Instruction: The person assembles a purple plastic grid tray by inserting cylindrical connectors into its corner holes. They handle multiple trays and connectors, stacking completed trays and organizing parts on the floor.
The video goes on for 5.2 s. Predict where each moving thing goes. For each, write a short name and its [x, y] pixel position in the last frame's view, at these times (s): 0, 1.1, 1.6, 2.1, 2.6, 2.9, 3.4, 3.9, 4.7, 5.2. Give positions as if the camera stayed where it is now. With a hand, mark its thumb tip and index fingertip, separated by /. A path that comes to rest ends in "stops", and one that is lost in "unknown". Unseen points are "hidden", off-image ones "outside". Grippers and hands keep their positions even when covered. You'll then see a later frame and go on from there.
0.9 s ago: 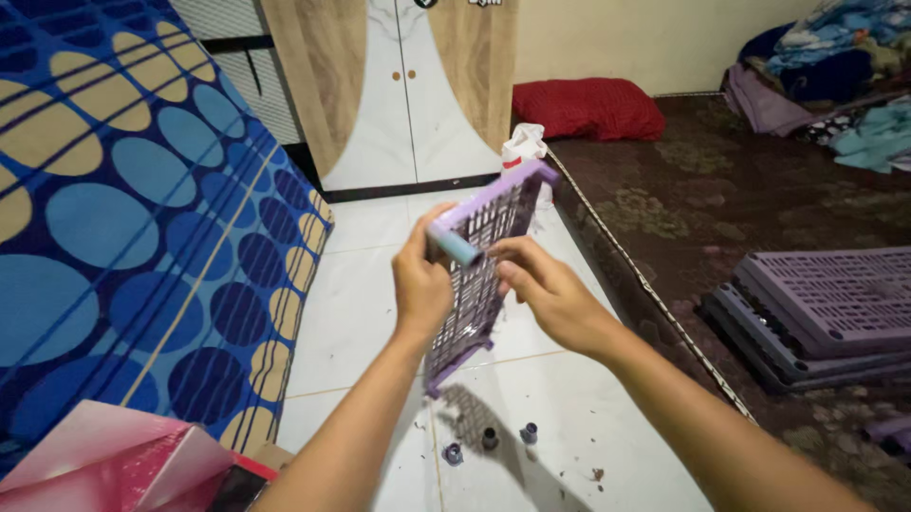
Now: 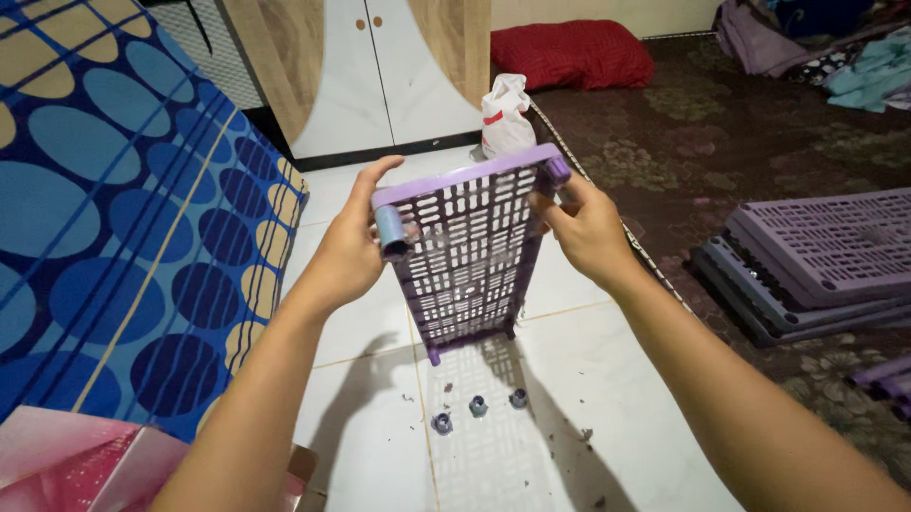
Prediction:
purple plastic grid tray: [468, 256] [477, 245] [471, 244] [469, 246] [471, 234] [457, 227] [440, 226] [474, 259] [490, 281] [485, 288]
gray-blue cylindrical connector: [518, 398] [518, 398] [518, 408] [528, 337] [560, 233] [543, 221] [569, 200] [543, 204] [540, 205] [529, 213]
left hand: [416, 234]/[400, 166] [453, 177]/[467, 157] [450, 172]/[455, 156] [441, 168]/[449, 155] [429, 210]/[439, 184] [431, 222]/[420, 183] [450, 229]/[425, 220] [489, 252]/[465, 239] [509, 270]/[473, 198] [500, 279]/[474, 189]
right hand: [535, 199]/[533, 190] [537, 289]/[547, 297] [526, 418]/[521, 405] [511, 344]/[514, 326] [544, 244]/[552, 224] [527, 232]/[523, 214] [583, 180]/[566, 200] [555, 184]/[548, 205] [552, 189]/[541, 211] [529, 207]/[519, 215]

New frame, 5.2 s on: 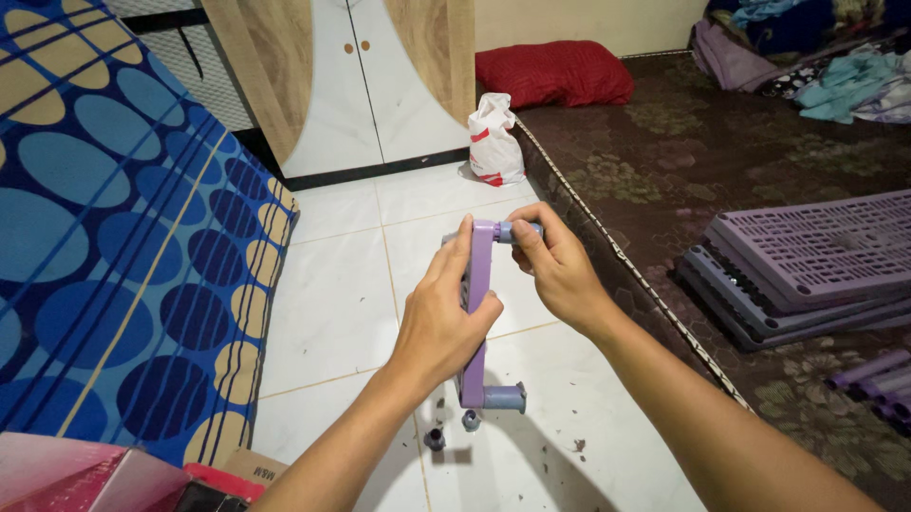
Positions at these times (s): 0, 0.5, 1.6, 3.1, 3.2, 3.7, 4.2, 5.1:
purple plastic grid tray: [475, 306] [489, 306] [488, 317] [461, 300] [455, 293] [443, 285] [450, 289] [458, 291]
gray-blue cylindrical connector: [517, 232] [515, 238] [508, 253] [502, 237] [492, 231] [451, 206] [460, 209] [476, 217]
left hand: [490, 297]/[462, 207] [503, 307]/[464, 220] [503, 290]/[466, 229] [480, 293]/[457, 237] [474, 285]/[448, 230] [442, 260]/[428, 219] [450, 268]/[431, 225] [453, 280]/[437, 227]
right hand: [518, 224]/[508, 232] [516, 217]/[519, 242] [524, 223]/[523, 251] [515, 211]/[502, 234] [521, 215]/[504, 232] [461, 333]/[467, 303] [499, 315]/[500, 314] [520, 317]/[521, 318]

